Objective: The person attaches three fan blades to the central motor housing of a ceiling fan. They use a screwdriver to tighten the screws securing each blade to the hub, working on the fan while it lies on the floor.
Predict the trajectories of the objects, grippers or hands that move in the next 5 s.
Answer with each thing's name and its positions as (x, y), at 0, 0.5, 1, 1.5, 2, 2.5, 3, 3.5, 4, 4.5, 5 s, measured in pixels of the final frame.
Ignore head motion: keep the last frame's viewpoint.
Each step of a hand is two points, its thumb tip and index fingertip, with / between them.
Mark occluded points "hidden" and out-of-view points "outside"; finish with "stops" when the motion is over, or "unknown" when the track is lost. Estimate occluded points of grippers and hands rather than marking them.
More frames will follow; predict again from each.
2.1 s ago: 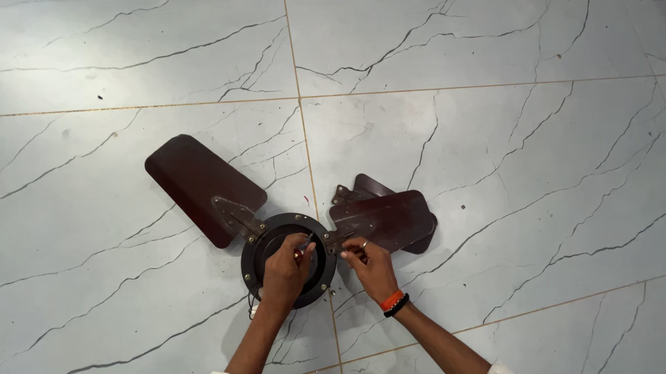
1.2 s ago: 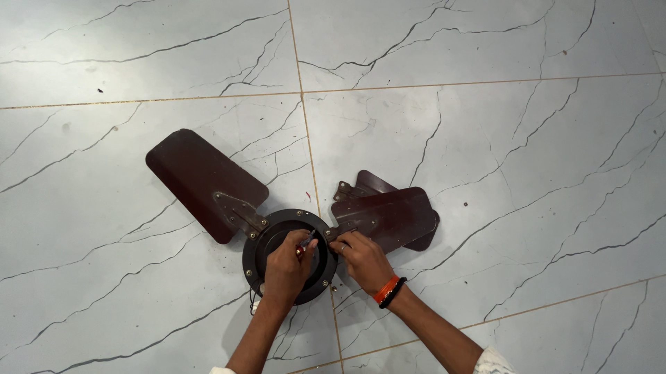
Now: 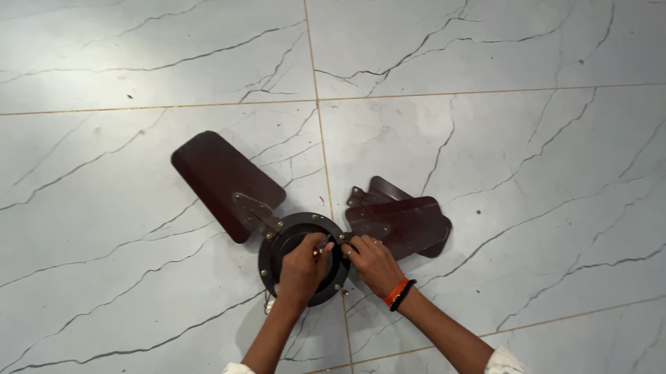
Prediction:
right hand: (355, 256)/(345, 248) (351, 253)/(346, 247) (350, 253)/(348, 245) (346, 258)/(349, 250) (346, 262)/(349, 250) (370, 259)/(367, 254) (366, 283)/(356, 271) (370, 279)/(362, 264) (373, 287)/(365, 276) (381, 275)/(368, 260) (383, 264)/(361, 244)

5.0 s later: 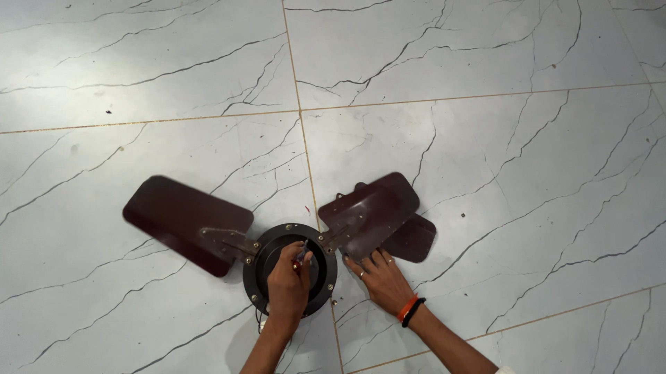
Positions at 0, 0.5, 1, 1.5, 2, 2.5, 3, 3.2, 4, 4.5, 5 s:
small screwdriver with red cap: (301, 255) (299, 255) (306, 257) (306, 264) (311, 271) (314, 270) (314, 266) (313, 266) (309, 259) stops
small metal screw: hidden hidden (353, 259) (340, 246) (337, 264) (338, 267) (338, 265) (339, 267) hidden hidden hidden
left hand: (310, 254)/(299, 249) (308, 254)/(297, 249) (314, 260)/(305, 247) (312, 264)/(305, 248) (319, 271)/(314, 255) (323, 271)/(313, 264) (322, 266)/(311, 262) (319, 265)/(309, 260) stops
right hand: (371, 275)/(347, 255) (368, 269)/(355, 261) (353, 260)/(354, 252) (344, 246)/(345, 239) (340, 264)/(339, 261) (338, 266)/(338, 256) (338, 265)/(341, 258) (339, 268)/(341, 258) (344, 277)/(342, 270) stops

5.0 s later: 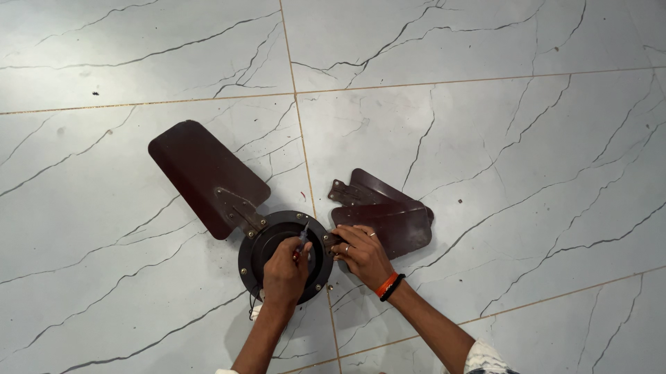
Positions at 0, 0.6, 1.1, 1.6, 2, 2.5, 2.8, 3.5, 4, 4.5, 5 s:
small screwdriver with red cap: (303, 239) (302, 240) (302, 238) (303, 239) (304, 238) (304, 238) (303, 238) (305, 239) (314, 253) (361, 234) (348, 244)
left hand: (311, 244)/(299, 241) (309, 243)/(298, 241) (310, 242)/(298, 239) (311, 242)/(300, 240) (311, 243)/(301, 240) (312, 243)/(302, 241) (311, 243)/(300, 240) (313, 246)/(301, 239) (328, 256)/(312, 248) (329, 277)/(332, 264) (320, 268)/(323, 248)
right hand: (335, 258)/(335, 249) (340, 249)/(333, 239) (337, 255)/(331, 248) (331, 257)/(334, 253) (329, 259)/(334, 254) (328, 258)/(333, 253) (329, 260)/(333, 251) (339, 250)/(335, 239) (326, 251)/(321, 229) (353, 244)/(383, 203) (343, 253)/(358, 219)

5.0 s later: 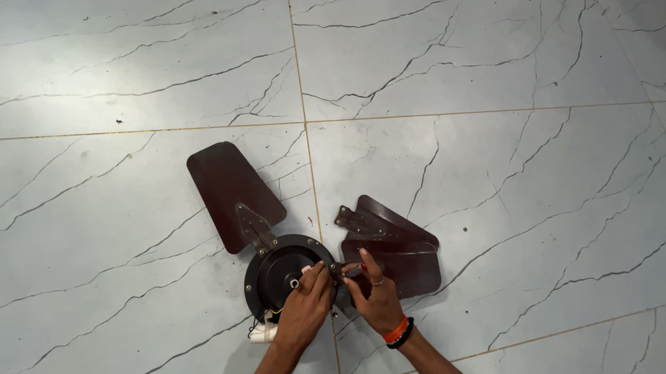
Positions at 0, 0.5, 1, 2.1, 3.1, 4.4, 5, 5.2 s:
left hand: (325, 296)/(327, 275) (327, 292)/(330, 276) (327, 291)/(333, 274) (333, 283)/(333, 266) (337, 286)/(334, 270) (338, 282)/(335, 269) (332, 286)/(336, 270) (331, 286)/(336, 271)
right hand: (347, 281)/(363, 247) (346, 285)/(356, 254) (346, 284)/(353, 259) (349, 281)/(350, 264) (346, 285)/(353, 272) (350, 282)/(352, 266) stops

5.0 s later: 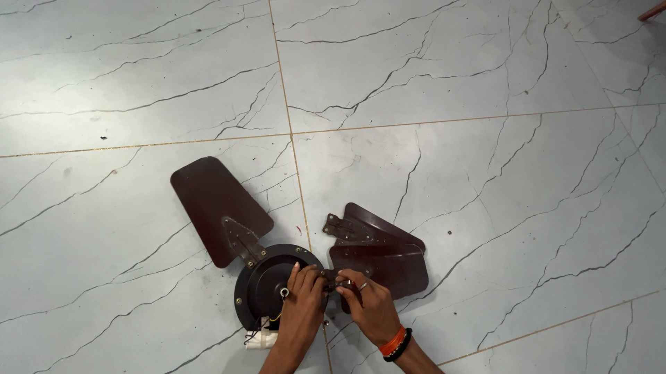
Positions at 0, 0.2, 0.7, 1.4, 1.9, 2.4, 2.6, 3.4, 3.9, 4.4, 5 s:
small screwdriver with red cap: (341, 284) (341, 284) (348, 281) (330, 289) (346, 280) (356, 277) stops
right hand: (339, 288)/(342, 271) (340, 288)/(343, 271) (348, 285)/(351, 270) (327, 291)/(326, 278) (345, 284)/(347, 271) (358, 280)/(360, 266) stops

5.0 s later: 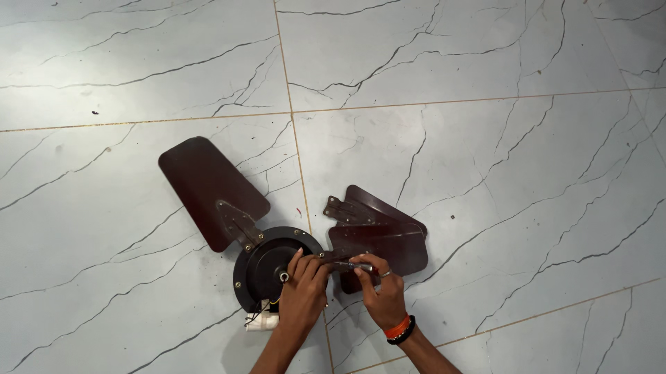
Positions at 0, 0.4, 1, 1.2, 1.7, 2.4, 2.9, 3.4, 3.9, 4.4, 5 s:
small screwdriver with red cap: (357, 266) (357, 263) (342, 268) (338, 269) (341, 268) (334, 262) (333, 263) (331, 264) (331, 263) (332, 259) (331, 265)
left hand: (321, 278)/(329, 264) (322, 272)/(329, 259) (325, 267)/(326, 259) (324, 271)/(327, 259) (327, 269)/(326, 261) (315, 280)/(325, 252) (317, 276)/(324, 249) (314, 281)/(325, 246) stops
right hand: (358, 269)/(362, 256) (361, 265)/(366, 250) (335, 274)/(337, 269) (327, 274)/(330, 271) (328, 271)/(331, 270) (331, 265)/(331, 258) (337, 267)/(332, 264) (329, 268)/(331, 260) (337, 266)/(332, 262) stops

